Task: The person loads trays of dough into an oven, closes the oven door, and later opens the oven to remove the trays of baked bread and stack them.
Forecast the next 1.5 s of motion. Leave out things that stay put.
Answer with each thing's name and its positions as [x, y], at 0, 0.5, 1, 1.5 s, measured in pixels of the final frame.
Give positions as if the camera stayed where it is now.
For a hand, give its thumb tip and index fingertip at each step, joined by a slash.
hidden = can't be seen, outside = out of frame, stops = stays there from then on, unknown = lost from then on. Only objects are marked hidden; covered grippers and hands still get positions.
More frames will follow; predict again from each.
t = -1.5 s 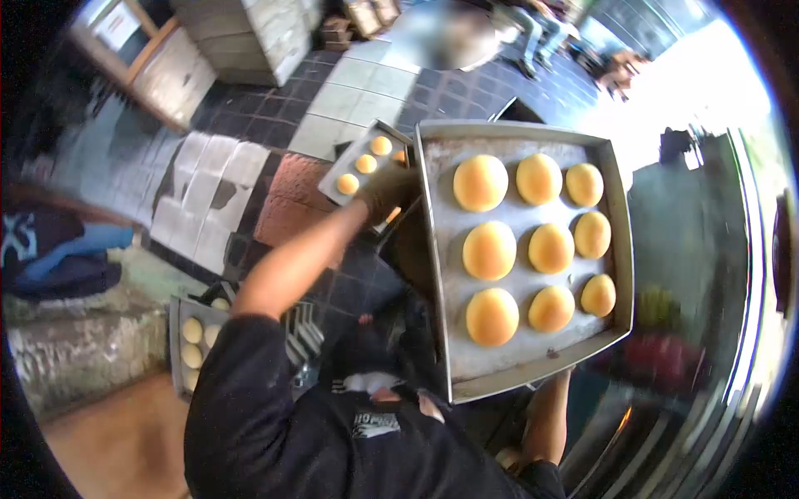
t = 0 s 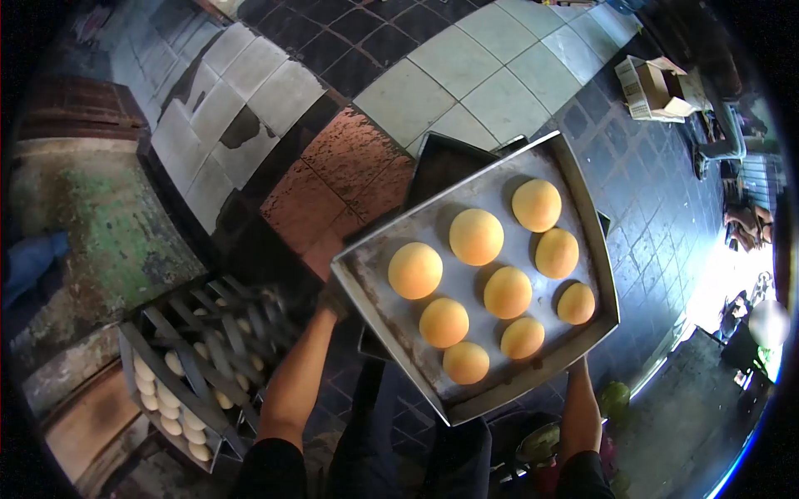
metal tray of baked buns: [489, 282] [507, 301] stops
left hand: [367, 276]/[368, 263] [316, 420]/[312, 405] [314, 474]/[312, 462] outside
right hand: [567, 321]/[566, 316] [567, 415]/[563, 405] outside outside

